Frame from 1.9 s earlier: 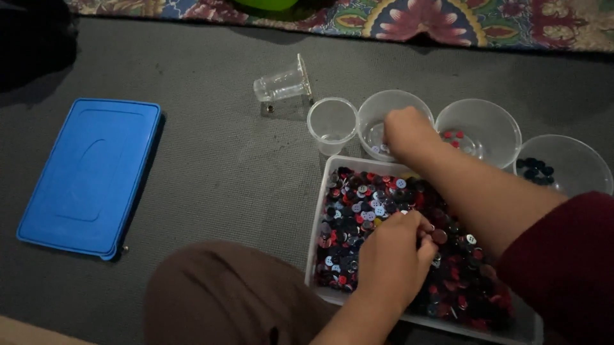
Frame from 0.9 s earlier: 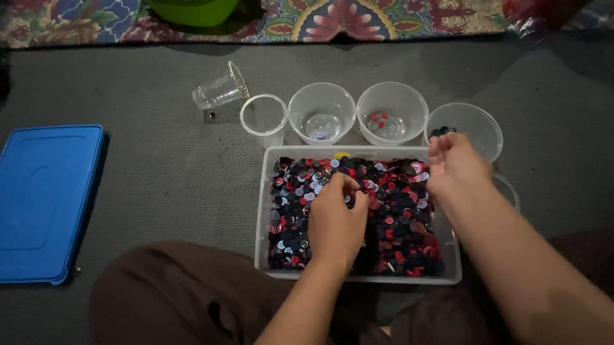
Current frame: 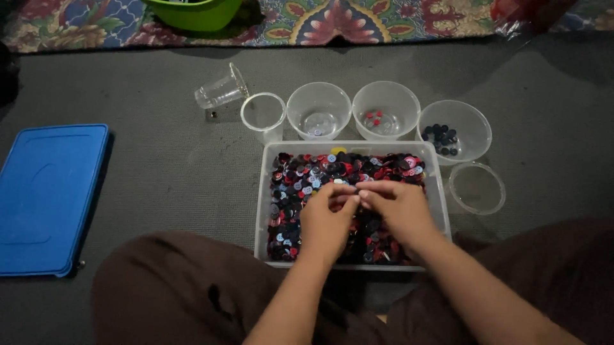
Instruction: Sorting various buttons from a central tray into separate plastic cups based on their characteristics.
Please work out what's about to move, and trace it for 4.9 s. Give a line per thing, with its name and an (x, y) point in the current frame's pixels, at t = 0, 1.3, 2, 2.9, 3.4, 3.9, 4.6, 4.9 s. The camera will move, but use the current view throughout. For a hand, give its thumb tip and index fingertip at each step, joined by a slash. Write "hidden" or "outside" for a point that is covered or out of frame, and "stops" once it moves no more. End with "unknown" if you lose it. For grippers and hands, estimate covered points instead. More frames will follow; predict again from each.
left hand: (356, 201)/(355, 194) (352, 202)/(349, 197) (343, 220)/(304, 188) (335, 201)/(327, 187) (346, 215)/(352, 212) (365, 223)/(363, 213) (382, 214)/(381, 215) (367, 198)/(369, 193)
right hand: (365, 198)/(361, 185) (432, 139)/(426, 136) (366, 219)/(385, 198) (397, 219)/(390, 197) (397, 213)/(394, 198) (402, 202)/(402, 188) (399, 211)/(397, 195) (399, 188)/(391, 178)

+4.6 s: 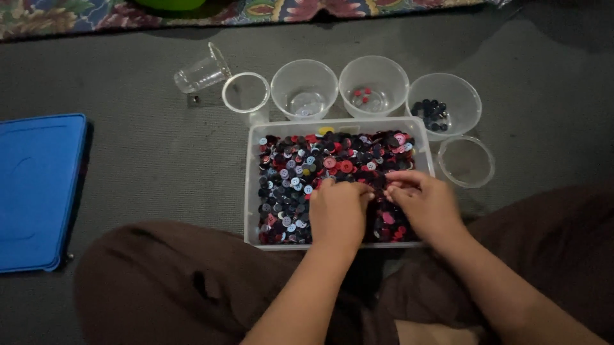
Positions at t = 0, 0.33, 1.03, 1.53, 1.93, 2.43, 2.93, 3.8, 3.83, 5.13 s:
left hand: (368, 197)/(368, 198) (353, 181)/(355, 175) (343, 178)/(343, 174) (368, 127)/(363, 127) (416, 111)/(414, 112) (360, 172)/(352, 170) (363, 193)/(366, 180) (363, 181)/(358, 177) (362, 181)/(357, 177) (344, 201)/(344, 194)
right hand: (386, 193)/(384, 177) (385, 169)/(377, 160) (377, 136)/(380, 132) (378, 157)/(378, 153) (372, 182)/(378, 190) (371, 205)/(367, 188) (374, 188)/(371, 184) (389, 179)/(384, 167) (390, 178)/(384, 167) (380, 103)/(382, 97)

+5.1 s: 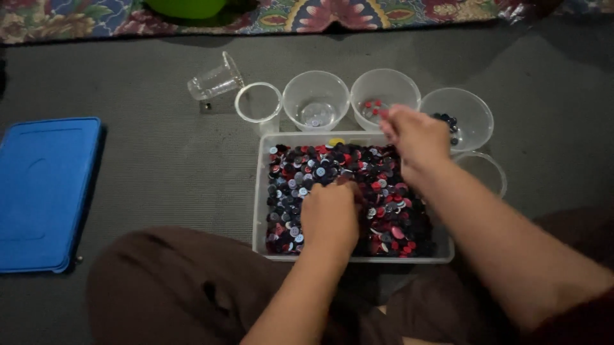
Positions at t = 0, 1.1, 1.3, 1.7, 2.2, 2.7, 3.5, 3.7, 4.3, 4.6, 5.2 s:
black button: hidden hidden hidden hidden hidden (378, 205) (402, 195) (400, 196) hidden hidden hidden
left hand: (352, 212)/(353, 204) (346, 206)/(342, 195) (350, 202)/(345, 194) (347, 200)/(346, 186) (350, 205)/(350, 200) (335, 209)/(345, 194) (382, 205)/(378, 196) (372, 202)/(374, 196) (362, 200)/(363, 194) (366, 199)/(367, 190) (361, 204)/(357, 197)
right hand: (390, 114)/(393, 109) (364, 220)/(363, 198) (370, 212)/(370, 197) (379, 213)/(371, 197) (383, 209)/(376, 193) (385, 203)/(386, 191) (385, 201)/(389, 188) (383, 200)/(386, 189) (369, 203)/(364, 195) (376, 197)/(375, 184) (415, 126)/(415, 129)

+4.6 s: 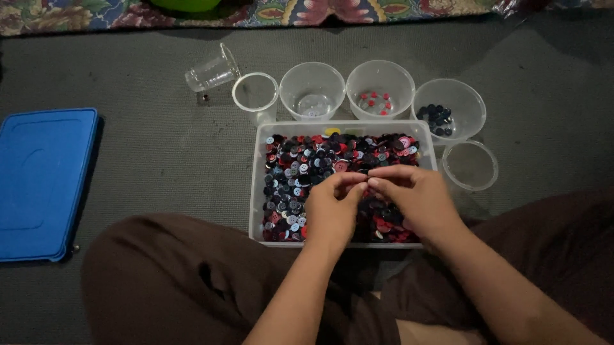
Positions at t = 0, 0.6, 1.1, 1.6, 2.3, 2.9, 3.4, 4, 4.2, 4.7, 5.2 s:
black button: hidden hidden hidden hidden (367, 186) (379, 180) (362, 188) (368, 167) (378, 158) hidden hidden
left hand: (363, 188)/(364, 179) (358, 193)/(355, 187) (357, 197)/(359, 192) (359, 199)/(355, 194) (358, 195)/(355, 188) (353, 186)/(344, 178) (351, 185)/(354, 182) (363, 169)/(371, 165) (375, 162)/(372, 153) (361, 175)/(361, 162) (355, 187)/(347, 167)
right hand: (373, 186)/(372, 173) (412, 118)/(412, 121) (425, 121)/(436, 122) (357, 195)/(360, 184) (373, 192)/(376, 181) (390, 182)/(387, 176) (367, 192)/(367, 180) (376, 169)/(375, 161) (383, 158)/(383, 154) (429, 112)/(423, 114) (422, 117)/(424, 111)

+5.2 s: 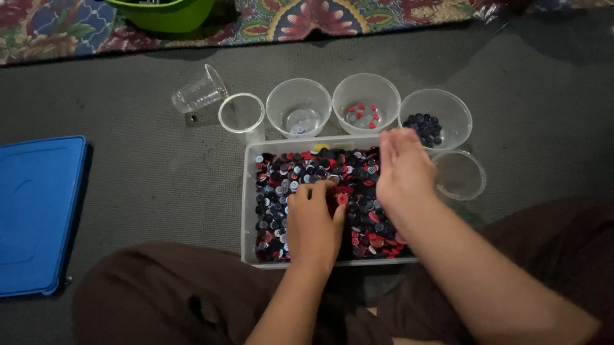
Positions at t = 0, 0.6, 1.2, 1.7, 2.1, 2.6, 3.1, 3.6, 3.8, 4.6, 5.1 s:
small red button: hidden hidden hidden hidden (343, 204) (340, 203) (344, 204) (338, 213) (337, 213) (354, 154) hidden
left hand: (340, 208)/(331, 188) (335, 217)/(333, 213) (317, 208)/(320, 199) (328, 211)/(329, 201) (315, 212)/(316, 211) (308, 214)/(310, 214) (317, 216)/(318, 216) (337, 223)/(338, 214) (335, 219)/(336, 211) (352, 154)/(348, 150) (348, 115)/(348, 112)
right hand: (403, 133)/(405, 126) (355, 224)/(352, 216) (367, 217)/(363, 208) (370, 215)/(363, 202) (351, 210)/(351, 205) (346, 214)/(345, 202) (350, 210)/(347, 206) (345, 218)/(341, 217) (344, 222)/(340, 219) (363, 221)/(353, 199) (339, 207)/(351, 186)

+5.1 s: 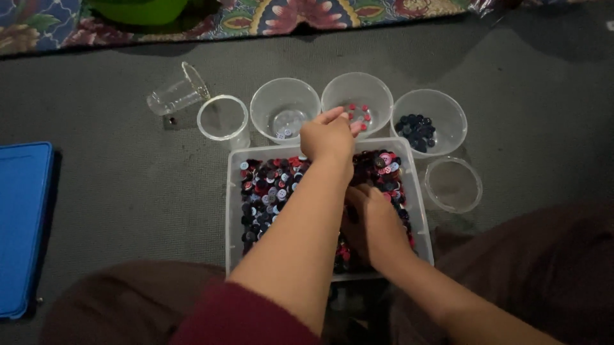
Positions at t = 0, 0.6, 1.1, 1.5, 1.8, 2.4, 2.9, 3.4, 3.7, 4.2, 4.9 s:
blue-gray button: hidden hidden hidden hidden (327, 232) (317, 212) (313, 211) (310, 211) (299, 183) (291, 162) (279, 132)
pale gray button: hidden hidden hidden hidden (336, 221) (332, 210) (333, 208) (336, 204) (343, 186) (343, 182) (341, 204)
left hand: (339, 117)/(338, 113) (317, 234)/(318, 223) (321, 239)/(319, 234) (326, 236)/(320, 229) (331, 235)/(330, 222) (316, 214)/(314, 204) (311, 213)/(311, 205) (309, 215)/(308, 209) (300, 187)/(301, 183) (288, 142)/(284, 140) (313, 231)/(275, 195)
right hand: (329, 211)/(341, 189) (333, 225)/(333, 217) (338, 220)/(330, 218) (335, 226)/(335, 224) (340, 224)/(336, 218) (339, 212)/(339, 211) (339, 212)/(338, 212) (338, 213)/(337, 200) (341, 188)/(344, 185) (342, 186)/(349, 181) (345, 214)/(357, 191)

